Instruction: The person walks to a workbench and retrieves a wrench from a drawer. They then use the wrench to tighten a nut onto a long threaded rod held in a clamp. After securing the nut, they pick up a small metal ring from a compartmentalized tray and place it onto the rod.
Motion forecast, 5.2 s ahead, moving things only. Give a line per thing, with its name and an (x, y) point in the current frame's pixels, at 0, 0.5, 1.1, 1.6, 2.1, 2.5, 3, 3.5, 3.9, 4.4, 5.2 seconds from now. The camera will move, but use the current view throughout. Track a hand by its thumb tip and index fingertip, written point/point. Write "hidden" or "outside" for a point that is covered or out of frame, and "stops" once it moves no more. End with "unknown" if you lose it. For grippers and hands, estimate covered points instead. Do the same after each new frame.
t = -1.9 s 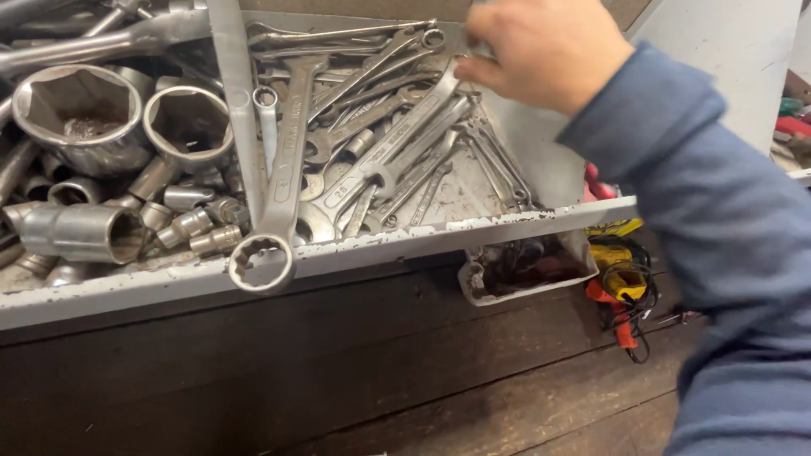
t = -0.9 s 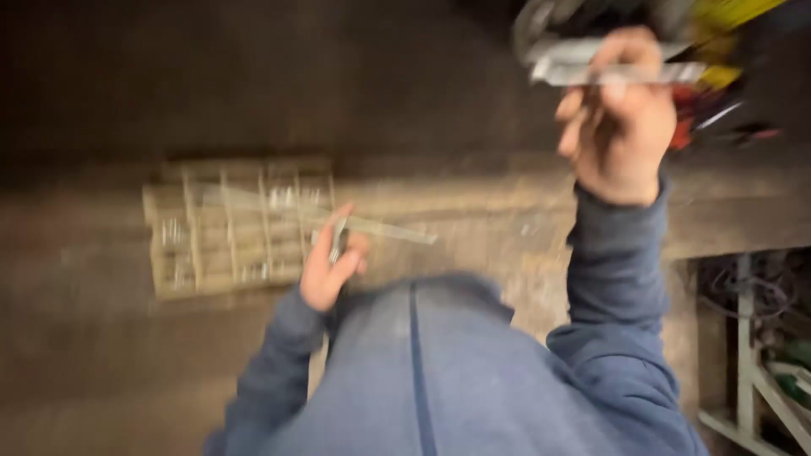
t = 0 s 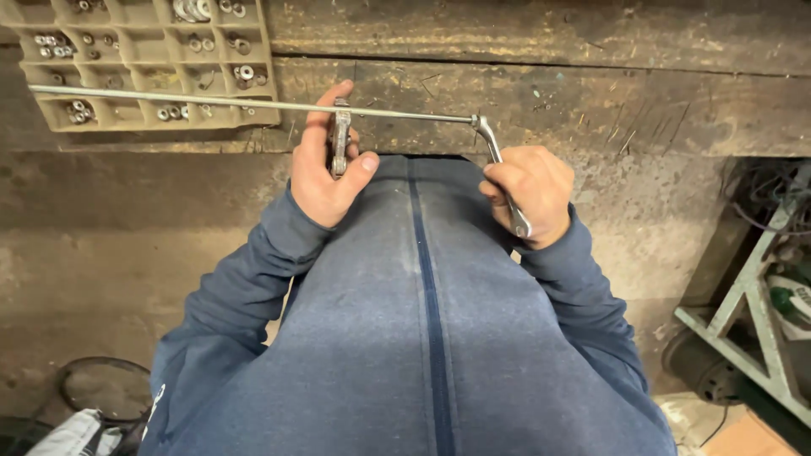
long threaded metal rod: (253, 104) (256, 104) (254, 94) (239, 111) (168, 213) (57, 191) outside hidden hidden hidden outside
metal locking pliers: (340, 137) (345, 138) (345, 136) (338, 149) (239, 227) (162, 208) outside hidden hidden hidden outside
larger silver combination wrench: (503, 176) (499, 174) (490, 173) (518, 170) (487, 40) outside outside hidden hidden hidden hidden
small silver hex nut: (474, 120) (480, 118) (475, 120) (467, 134) (344, 175) (295, 148) (98, 192) hidden hidden hidden outside
left hand: (373, 158)/(341, 84) (378, 157)/(347, 85) (379, 155)/(347, 89) (371, 165)/(340, 97) (270, 233)/(242, 193) (203, 221)/(158, 163) outside unknown
right hand: (474, 177)/(492, 169) (474, 173)/(486, 168) (464, 175)/(474, 163) (498, 182)/(497, 165) (487, 24)/(473, 47) unknown

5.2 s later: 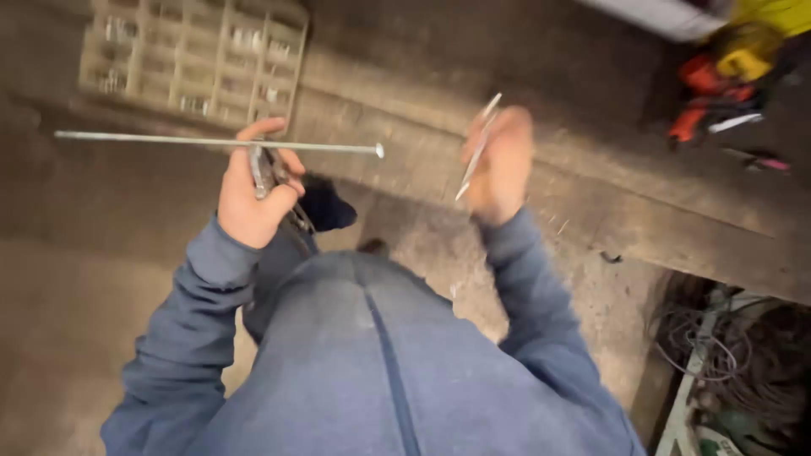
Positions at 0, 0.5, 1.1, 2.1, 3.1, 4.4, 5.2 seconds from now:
long threaded metal rod: (218, 142) (248, 163) (230, 174) (253, 178) (269, 207) (284, 181) (263, 176)
metal locking pliers: (270, 177) (318, 194) (319, 198) (339, 200) (351, 219) (322, 203) (312, 199)
small silver combination wrench: (479, 147) (442, 255) (432, 228) (446, 222) (480, 192) (448, 169) (483, 147)
small silver hex nut: (379, 151) (428, 184) (419, 179) (434, 181) (457, 216) hidden hidden
left hand: (292, 198)/(279, 137) (346, 205)/(330, 147) (349, 210)/(332, 159) (367, 213)/(349, 161) (366, 225)/(365, 179) (351, 216)/(335, 166) (344, 214)/(327, 165)
right hand: (491, 141)/(498, 128) (414, 253)/(408, 243) (409, 211)/(418, 202) (428, 205)/(428, 194) (483, 195)/(475, 221) (433, 170)/(440, 186) (432, 193)/(438, 182)

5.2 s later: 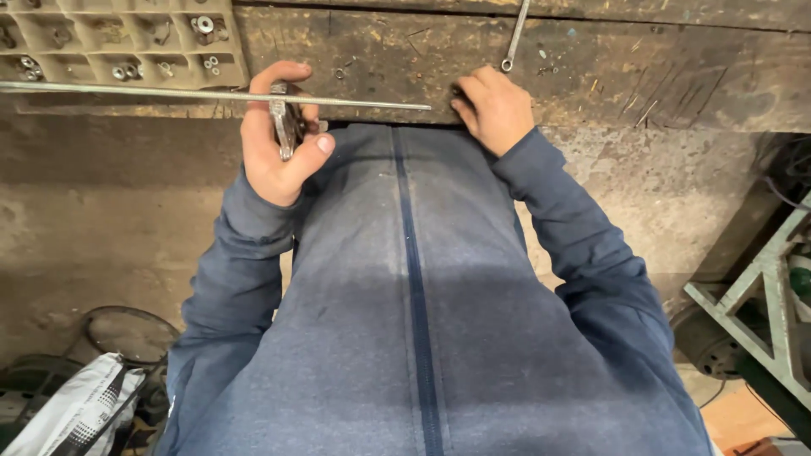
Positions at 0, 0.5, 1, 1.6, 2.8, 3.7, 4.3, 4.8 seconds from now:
long threaded metal rod: (213, 95) (212, 102) (210, 106) (207, 109) (203, 150) (258, 95) (253, 89) (262, 95)
metal locking pliers: (285, 122) (288, 125) (293, 128) (296, 127) (301, 153) (299, 150) (296, 143) (301, 148)
small silver combination wrench: (520, 25) (520, 25) (520, 25) (520, 25) (520, 25) (526, 15) (475, 73) (464, 134)
small silver hex nut: hidden (443, 98) (444, 105) (446, 106) (447, 127) (426, 150) (428, 147) (432, 159)
left hand: (328, 139)/(300, 74) (330, 142)/(303, 77) (334, 144)/(306, 80) (337, 145)/(309, 80) (337, 159)/(315, 102) (322, 157)/(326, 101) (325, 155)/(327, 100) (331, 164)/(335, 107)
right hand: (454, 104)/(461, 89) (445, 107)/(449, 92) (446, 115)/(457, 94) (447, 115)/(451, 93) (442, 117)/(442, 129) (517, 79)/(496, 52) (474, 69)/(467, 68) (443, 165)/(440, 150)

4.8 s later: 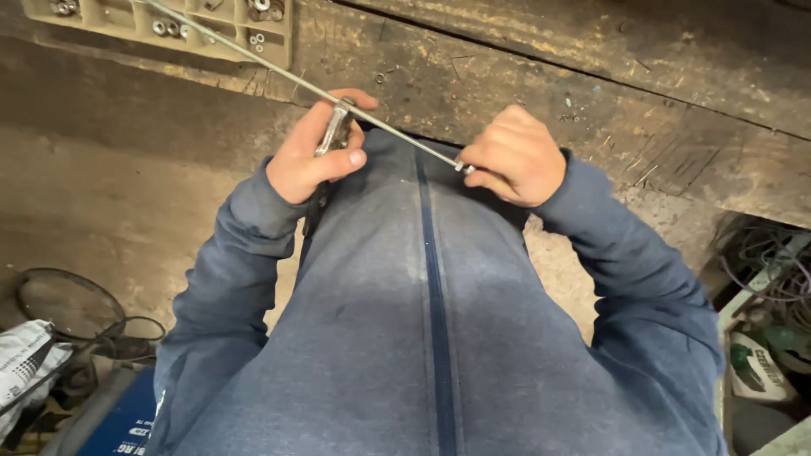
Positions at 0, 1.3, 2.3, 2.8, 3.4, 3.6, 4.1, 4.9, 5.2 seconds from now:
long threaded metal rod: (302, 82) (308, 104) (242, 154) (246, 218) (284, 106) (285, 107) (272, 107) (229, 129) (221, 163)
metal locking pliers: (332, 139) (343, 152) (322, 169) (311, 190) (325, 159) (323, 160) (326, 161) (322, 178) (314, 184)
small silver combination wrench: (501, 144) (515, 141) (477, 185) (486, 203) (529, 145) (528, 143) (517, 148) (474, 187) (465, 206)
small silver hex nut: (459, 166) (463, 194) (468, 189) (473, 182) (467, 197) (465, 199) (456, 191) (461, 216) (458, 213)
left hand: (360, 158)/(369, 103) (359, 181)/(373, 123) (351, 162)/(342, 124) (362, 174)/(325, 166) (355, 187)/(361, 116) (353, 188)/(361, 117) (355, 190)/(357, 120) (350, 193)/(352, 137) (351, 192)/(333, 147)
right hand: (469, 172)/(467, 158) (459, 197)/(466, 169) (488, 188)/(463, 212) (495, 184)/(481, 223) (464, 200)/(470, 162) (463, 204)/(461, 168) (462, 187)/(466, 157) (456, 235)/(457, 216) (472, 226)/(460, 241)

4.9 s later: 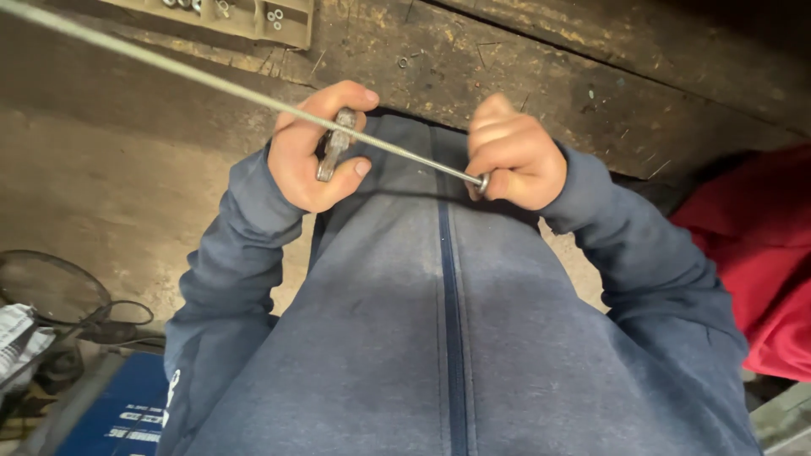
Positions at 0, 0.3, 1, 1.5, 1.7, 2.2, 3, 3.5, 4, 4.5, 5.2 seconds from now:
long threaded metal rod: (238, 91) (232, 126) (287, 79) (310, 77) (302, 74) (291, 82) (309, 87) (313, 67) (260, 160) (300, 90) (306, 95)
metal locking pliers: (336, 144) (327, 150) (330, 127) (333, 139) (332, 137) (341, 141) (350, 140) (352, 114) (364, 139) (343, 114) (328, 133)
small silver combination wrench: (497, 152) (486, 172) (529, 118) (538, 113) (535, 112) (531, 125) (510, 167) (520, 124) (527, 98) (503, 118) (461, 175)
small silver hex nut: (483, 184) (480, 180) (466, 142) (470, 170) (468, 167) (471, 179) (481, 196) (480, 142) (478, 92) (497, 60) (478, 146)
left hand: (365, 161)/(367, 100) (366, 159)/(348, 109) (358, 148)/(350, 77) (359, 148)/(372, 89) (361, 148)/(371, 89) (370, 173)/(371, 103) (384, 169)/(383, 96) (378, 150)/(375, 98) (388, 139)/(362, 87) (379, 122)/(354, 71) (353, 156)/(367, 100)
right hand: (478, 203)/(478, 185) (495, 191)/(480, 211) (484, 149)/(483, 137) (479, 176)/(482, 147) (478, 160)/(480, 130) (469, 173)/(487, 152) (478, 206)/(480, 184) (491, 156)/(502, 148) (515, 97)/(522, 88) (506, 138)/(487, 97) (484, 179)/(484, 150)

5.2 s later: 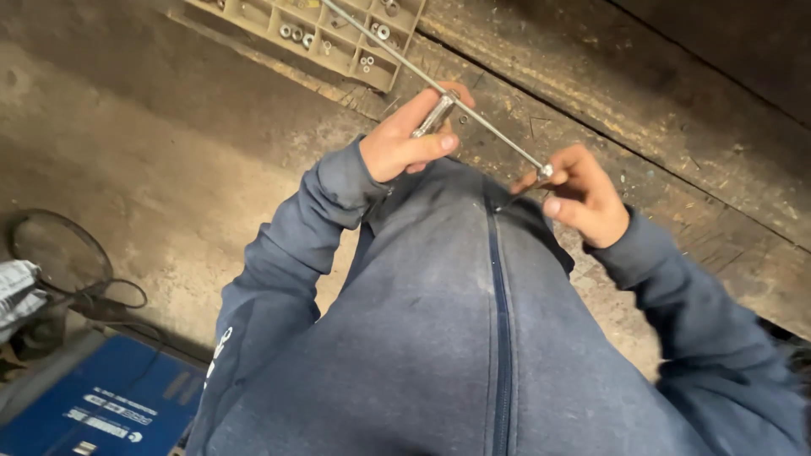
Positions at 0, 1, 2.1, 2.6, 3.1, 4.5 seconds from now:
long threaded metal rod: (428, 80) (434, 88) (418, 79) (358, 78) (421, 86) (338, 125)
metal locking pliers: (433, 119) (436, 121) (433, 115) (435, 126) (401, 126) (398, 145)
small silver combination wrench: (522, 193) (551, 203) (552, 185) (559, 179) (671, 133) (540, 164)
small silver hex nut: (546, 171) (551, 183) (562, 163) (566, 158) (590, 144) (523, 153)
left hand: (456, 144)/(473, 103) (457, 156)/(477, 97) (460, 149)/(468, 80) (467, 160)/(467, 84) (434, 130)/(448, 98) (432, 179)/(421, 106)
right hand: (546, 199)/(547, 177) (572, 183)/(527, 207) (587, 158)/(547, 187) (586, 163)/(551, 189) (598, 144)/(604, 135) (522, 157)/(523, 146)

